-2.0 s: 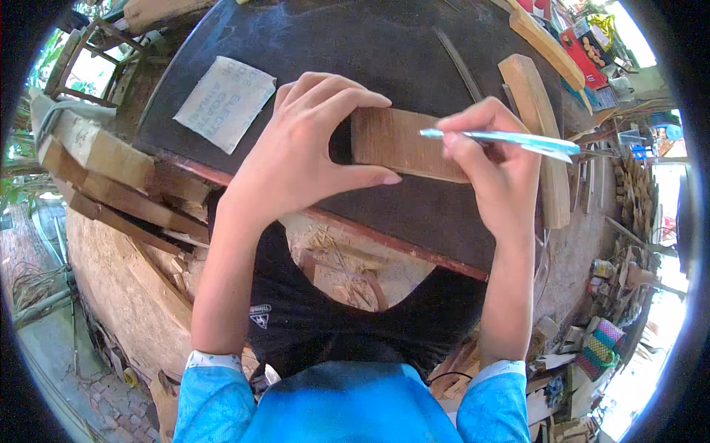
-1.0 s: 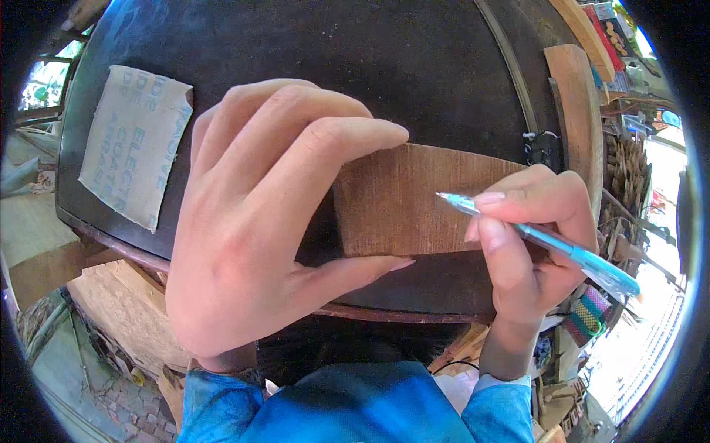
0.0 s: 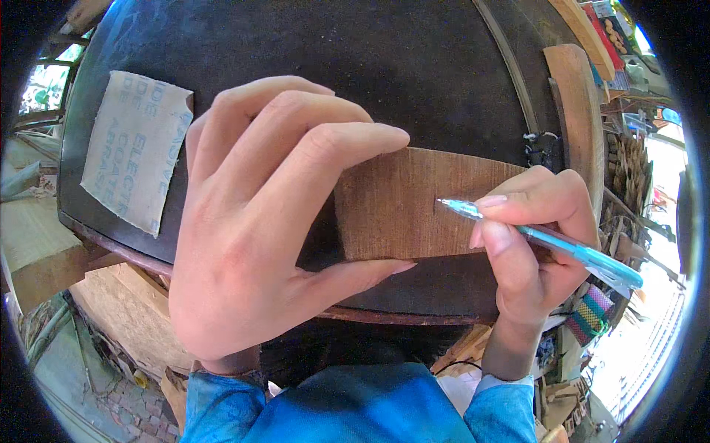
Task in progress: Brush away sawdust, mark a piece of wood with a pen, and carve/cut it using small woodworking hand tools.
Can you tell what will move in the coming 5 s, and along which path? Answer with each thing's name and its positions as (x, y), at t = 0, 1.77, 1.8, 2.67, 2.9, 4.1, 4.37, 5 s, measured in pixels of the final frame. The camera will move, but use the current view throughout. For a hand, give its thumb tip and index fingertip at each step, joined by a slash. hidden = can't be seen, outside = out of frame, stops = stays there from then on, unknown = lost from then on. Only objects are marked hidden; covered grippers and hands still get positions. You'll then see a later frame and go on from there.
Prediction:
light blue pen: (541, 235) (567, 241) (568, 242) (559, 246) (549, 249) (558, 252) (567, 251) (546, 260)
left hand: (368, 257)/(379, 132) (375, 258)/(379, 132) (376, 257)/(381, 132) (383, 260)/(388, 135) (383, 257)/(389, 138) (382, 259)/(383, 142) (385, 257)/(389, 137) (391, 264)/(392, 163)
right hand: (483, 226)/(492, 212) (502, 219)/(510, 214) (500, 216)/(511, 212) (495, 225)/(507, 220) (480, 233)/(490, 221) (493, 228)/(502, 227) (499, 222)/(511, 225) (479, 233)/(493, 230)

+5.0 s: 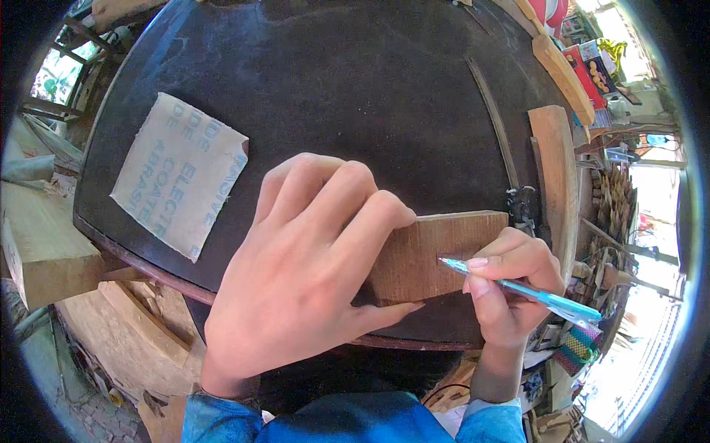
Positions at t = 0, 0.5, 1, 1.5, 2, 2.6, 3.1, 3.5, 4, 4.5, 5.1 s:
left hand: (393, 298)/(402, 217) (396, 300)/(400, 220) (394, 301)/(402, 218) (391, 301)/(400, 219) (391, 303)/(399, 220) (385, 309)/(392, 223) (374, 298)/(390, 213) stops
right hand: (466, 272)/(478, 268) (466, 272)/(476, 271) (466, 274)/(478, 273) (467, 273)/(478, 273) (469, 273)/(481, 273) (469, 282)/(480, 276) (469, 272)/(475, 269) (466, 276)/(476, 272) (477, 273)/(479, 269) stops

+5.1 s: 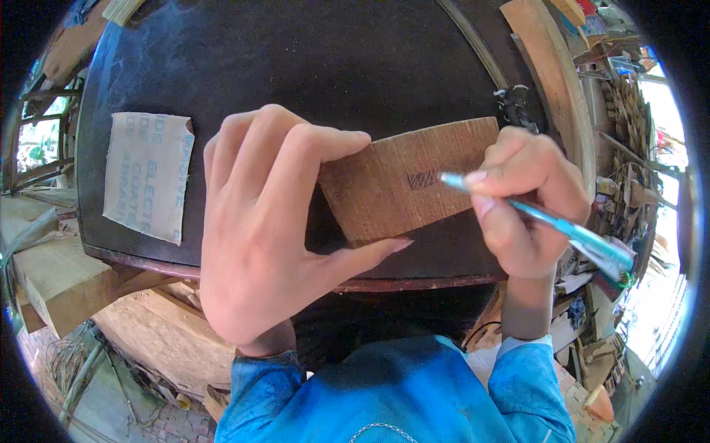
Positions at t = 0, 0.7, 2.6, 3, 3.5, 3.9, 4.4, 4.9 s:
light blue pen: (539, 215) (544, 219) (553, 126) (513, 147) (499, 62) stops
flat brown wooden block: (409, 179) (410, 181) (386, 150) stops
chisel with dark wooden handle: (528, 66) (528, 66) (528, 66) (528, 66) (528, 66) (536, 130) (595, 171) (541, 179)
right hand: (481, 191)/(485, 185) (488, 196)/(486, 191) (582, 206)/(593, 165) (544, 212)/(550, 180) (569, 167)/(581, 151) (549, 186)/(560, 183) (621, 231)/(613, 215) (599, 213)/(591, 187)

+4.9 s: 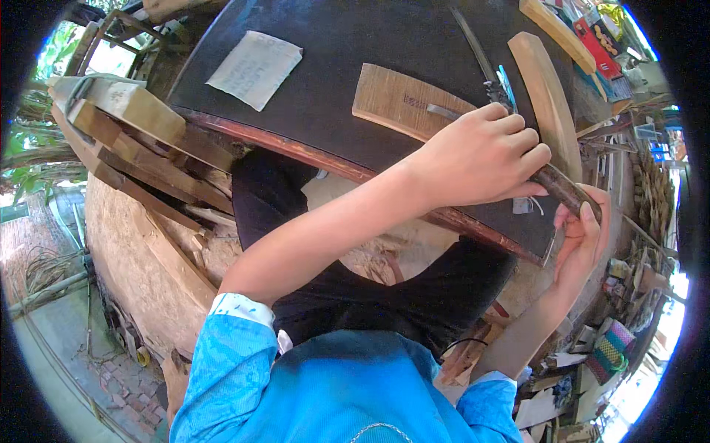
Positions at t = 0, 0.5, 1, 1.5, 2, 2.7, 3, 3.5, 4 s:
chisel with dark wooden handle: (530, 164) (535, 150) (540, 143) (541, 139) (545, 135) (541, 133) (540, 129) (526, 118) (517, 117)
long pale wooden mallet stick: (550, 105) (550, 105) (550, 105) (550, 105) (625, 163) (624, 268) (642, 284) (609, 226) (613, 236)
left hand: (535, 196)/(528, 158) (551, 181)/(533, 139) (564, 178)/(541, 132) (568, 177)/(537, 132) (574, 176)/(540, 128) (566, 170)/(532, 124) (566, 165)/(530, 120) (559, 156)/(518, 115) (553, 157)/(514, 113)
right hand: (586, 203)/(579, 185) (602, 187)/(599, 166) (610, 174)/(605, 152) (627, 158)/(625, 130) (617, 190)/(619, 177) (619, 303)/(610, 271) (638, 297)/(626, 266) (610, 276)/(596, 248) (596, 270)/(583, 248)

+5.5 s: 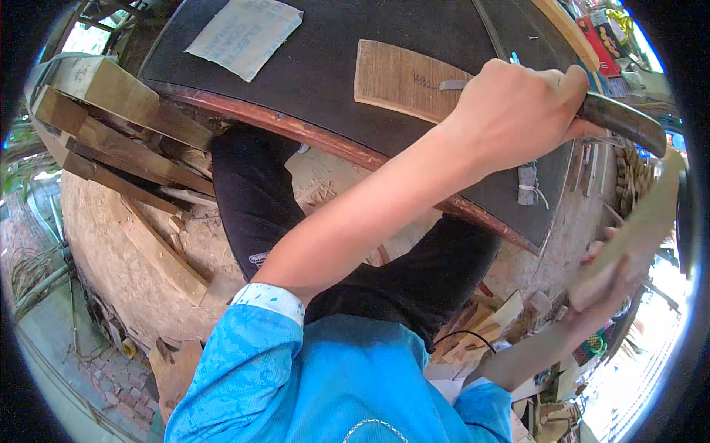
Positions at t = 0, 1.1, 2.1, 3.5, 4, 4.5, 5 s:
chisel with dark wooden handle: (562, 102) (557, 107) (550, 100) (538, 96) (538, 89) (535, 87) (536, 99)
long pale wooden mallet stick: (635, 238) (638, 258) (638, 237) (570, 193) (569, 182) stops
left hand: (595, 139)/(557, 91) (588, 145)/(551, 96) (583, 139)/(541, 91) (574, 135)/(534, 86) (565, 127)/(524, 83) (567, 127)/(527, 83) (561, 137)/(527, 87)
right hand: (628, 260)/(620, 237) (641, 266)/(635, 235) (632, 252)/(616, 229) (568, 189)/(588, 182) (647, 299)/(666, 280) unknown

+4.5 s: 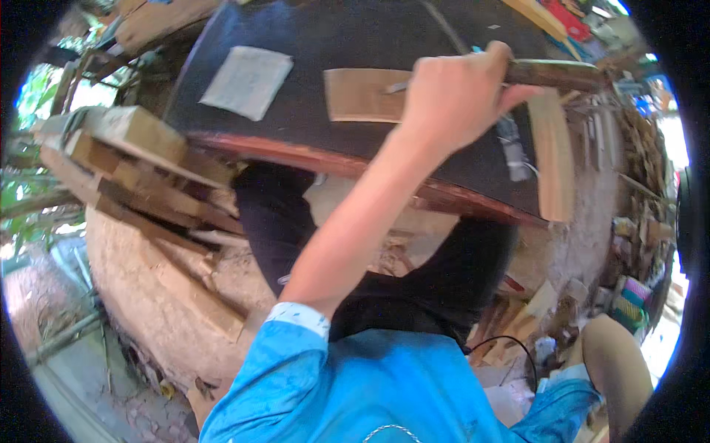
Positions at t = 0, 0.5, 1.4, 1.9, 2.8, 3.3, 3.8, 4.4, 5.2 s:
chisel with dark wooden handle: (501, 73) (505, 84) (509, 87) (507, 81) (501, 73) (494, 65) (502, 59) (483, 58) (478, 54)
long pale wooden mallet stick: (552, 150) (552, 150) (551, 145) (551, 145) (627, 179) (624, 163) (658, 210) (623, 165) (647, 191)
left hand: (539, 100)/(494, 72) (537, 111)/(496, 76) (545, 111)/(510, 74) (547, 106)/(509, 71) (540, 100)/(489, 74) (537, 94)/(487, 68) (540, 81)/(491, 60) (526, 71)/(474, 59) (520, 67)/(467, 57)

